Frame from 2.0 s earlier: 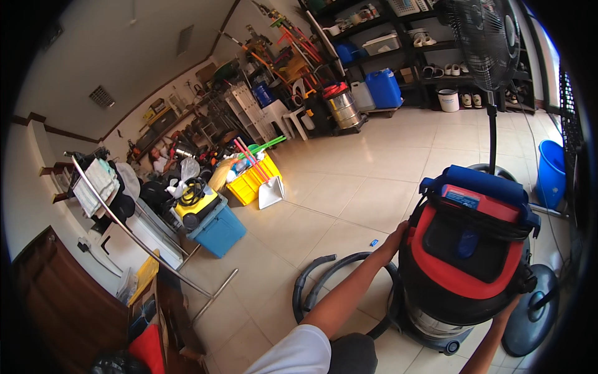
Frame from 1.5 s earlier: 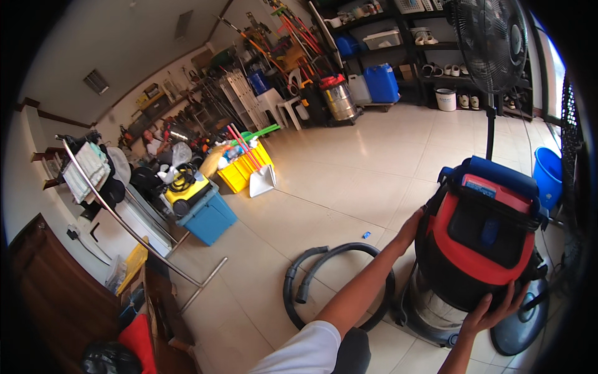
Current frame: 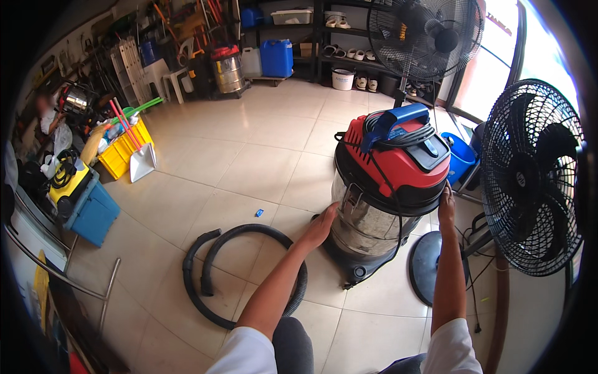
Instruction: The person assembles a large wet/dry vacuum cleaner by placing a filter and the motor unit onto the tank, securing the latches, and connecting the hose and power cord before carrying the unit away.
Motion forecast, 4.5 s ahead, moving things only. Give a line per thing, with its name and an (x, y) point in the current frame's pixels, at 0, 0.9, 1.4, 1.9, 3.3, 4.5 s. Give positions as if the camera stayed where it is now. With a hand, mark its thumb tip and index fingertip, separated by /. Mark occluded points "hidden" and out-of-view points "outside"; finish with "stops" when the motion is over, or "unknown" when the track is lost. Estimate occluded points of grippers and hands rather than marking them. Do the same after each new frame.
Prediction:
red and steel wet/dry vacuum cleaner: (385, 192) (385, 199) (377, 203) (385, 204) (392, 212) (403, 218)
black vacuum hose: (294, 301) (294, 301) (294, 301) (294, 301) (294, 301) (281, 287)
left hand: (331, 208)/(335, 203) (335, 204)/(321, 183) (329, 208)/(321, 192) (415, 285)/(411, 252) (224, 326)/(201, 319) (203, 275)/(196, 277)
right hand: (447, 187)/(443, 177) (427, 222)/(431, 211) (412, 227)/(422, 219) (451, 197)/(445, 191) (469, 205)/(462, 203) (473, 221)/(469, 220)

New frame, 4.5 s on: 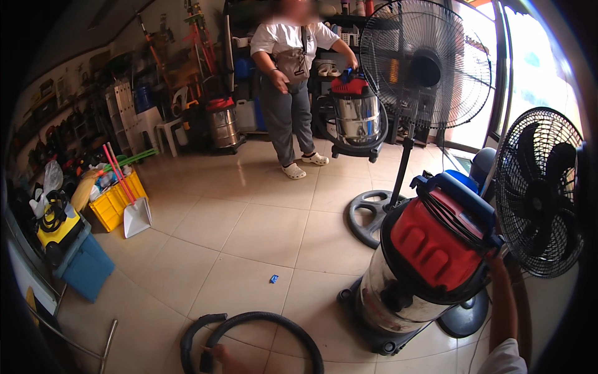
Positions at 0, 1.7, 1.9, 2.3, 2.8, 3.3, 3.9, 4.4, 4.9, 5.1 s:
red and steel wet/dry vacuum cleaner: (422, 262) (411, 268) (405, 267) (408, 264) (409, 265) (408, 261) (411, 259) (413, 260) (407, 264) (412, 264)
black vacuum hose: (313, 353) outside (428, 364) outside outside outside outside outside outside outside
left hand: (216, 344)/(207, 346) (290, 257)/(293, 217) (237, 173)/(228, 130) (289, 299)/(305, 258) (347, 335)/(339, 307) (355, 330)/(353, 304) (366, 327)/(359, 305) (374, 322)/(362, 306) (368, 329)/(358, 315) (374, 332)/(362, 310)
right hand: (489, 248)/(484, 248) (473, 230)/(467, 228) (469, 229)/(462, 227) (470, 228)/(462, 231) (471, 231)/(464, 235) (468, 191)/(457, 202) (457, 189)/(447, 197) (457, 191)/(449, 195) (454, 191)/(443, 198) (458, 197)/(449, 199)

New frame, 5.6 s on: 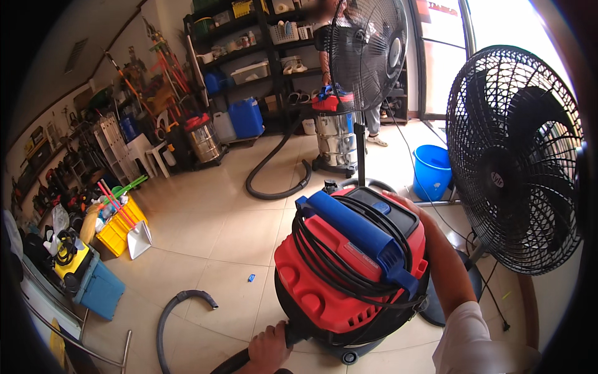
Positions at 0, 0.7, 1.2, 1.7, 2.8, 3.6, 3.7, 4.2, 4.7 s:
red and steel wet/dry vacuum cleaner: (350, 271) (363, 271) (369, 270) (359, 271) (343, 269) stops
black vacuum hose: (227, 366) (162, 335) (199, 355) (134, 360) (166, 359) (148, 333) (150, 331) (169, 323) (169, 323)
vacuum's black power cord: (336, 269) (336, 269) (336, 269) (336, 269) (336, 269) (440, 52) (430, 35) (462, 203) (425, 304)
left hand: (293, 344)/(283, 325) (285, 327)/(285, 309) (280, 318)/(281, 310) (277, 327)/(282, 309) (268, 297)/(265, 287) (264, 282)/(267, 276) (266, 283)/(268, 277) (301, 197)/(294, 176) (353, 158)/(347, 159)
right hand: (390, 191)/(377, 197) (409, 204)/(401, 198) (415, 214)/(408, 206) (414, 220)/(406, 215) (425, 292)/(417, 288) (464, 81)/(476, 95) (461, 47)/(478, 60) (515, 245)/(515, 239) (477, 347)/(477, 348)

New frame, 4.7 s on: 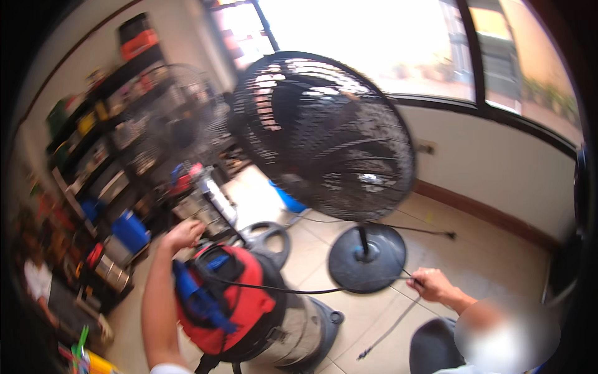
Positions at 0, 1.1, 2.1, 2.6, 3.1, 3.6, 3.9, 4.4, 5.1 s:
vacuum's black power cord: (332, 290) (451, 266) (431, 257) (413, 267) (410, 261) (412, 259) (415, 257) (409, 271) (405, 291)
left hand: (199, 230)/(198, 232) (457, 258)/(452, 256) (461, 280)/(464, 269) (453, 271)/(452, 262) (455, 270)/(454, 261) (458, 267)/(457, 260) (458, 269)/(457, 261) (461, 273)/(460, 264) (457, 280)/(453, 270)
right hand: (411, 281)/(416, 281) (484, 234)/(485, 231) (440, 176)/(441, 183) (412, 172)/(415, 174) (410, 166)/(412, 168) (416, 163)/(415, 167) (403, 183)/(402, 186) (414, 168)/(412, 172) (426, 189)/(425, 192)

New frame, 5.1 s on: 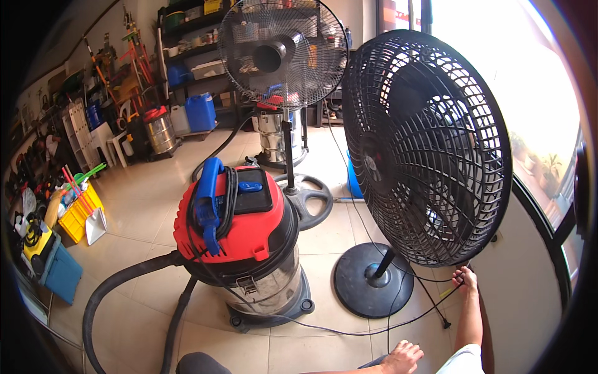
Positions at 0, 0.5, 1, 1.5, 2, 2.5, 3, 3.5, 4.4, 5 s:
vacuum's black power cord: (374, 333) (430, 314) (453, 284) (453, 279) (426, 285) (451, 269) (457, 262) (453, 265) (461, 258) (458, 256)
black appliance plug and cord: (493, 231) (493, 231) (493, 231) (491, 231) (467, 240) (464, 254) stops
left hand: (415, 366)/(420, 356) (414, 364)/(414, 360) (369, 306)/(369, 301) (360, 320)/(361, 305) (357, 323)/(360, 305) stops
right hand: (465, 267)/(462, 268) (468, 256)/(465, 260) (481, 234)/(476, 239) (485, 231)/(481, 235) (455, 242)/(451, 246) (477, 231)/(476, 235) (486, 235)/(482, 236) stops

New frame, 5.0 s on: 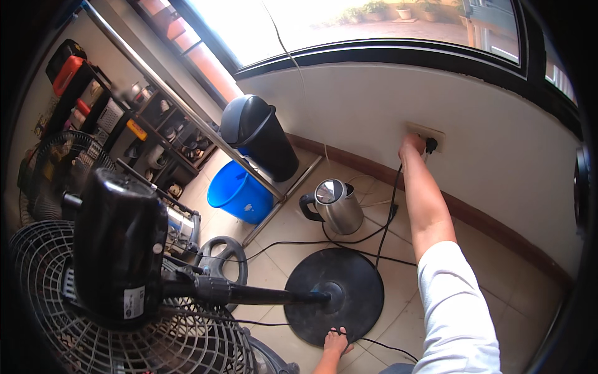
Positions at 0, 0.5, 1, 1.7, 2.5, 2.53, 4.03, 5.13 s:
vacuum's black power cord: (379, 251) outside stops
left hand: (351, 346)/(341, 327) (335, 334)/(331, 322) outside outside outside outside outside outside
right hand: (413, 136)/(410, 141) (395, 260)/(404, 241) (325, 361)/(315, 357) outside/(135, 362) outside/(130, 364) outside/(130, 364) outside outside

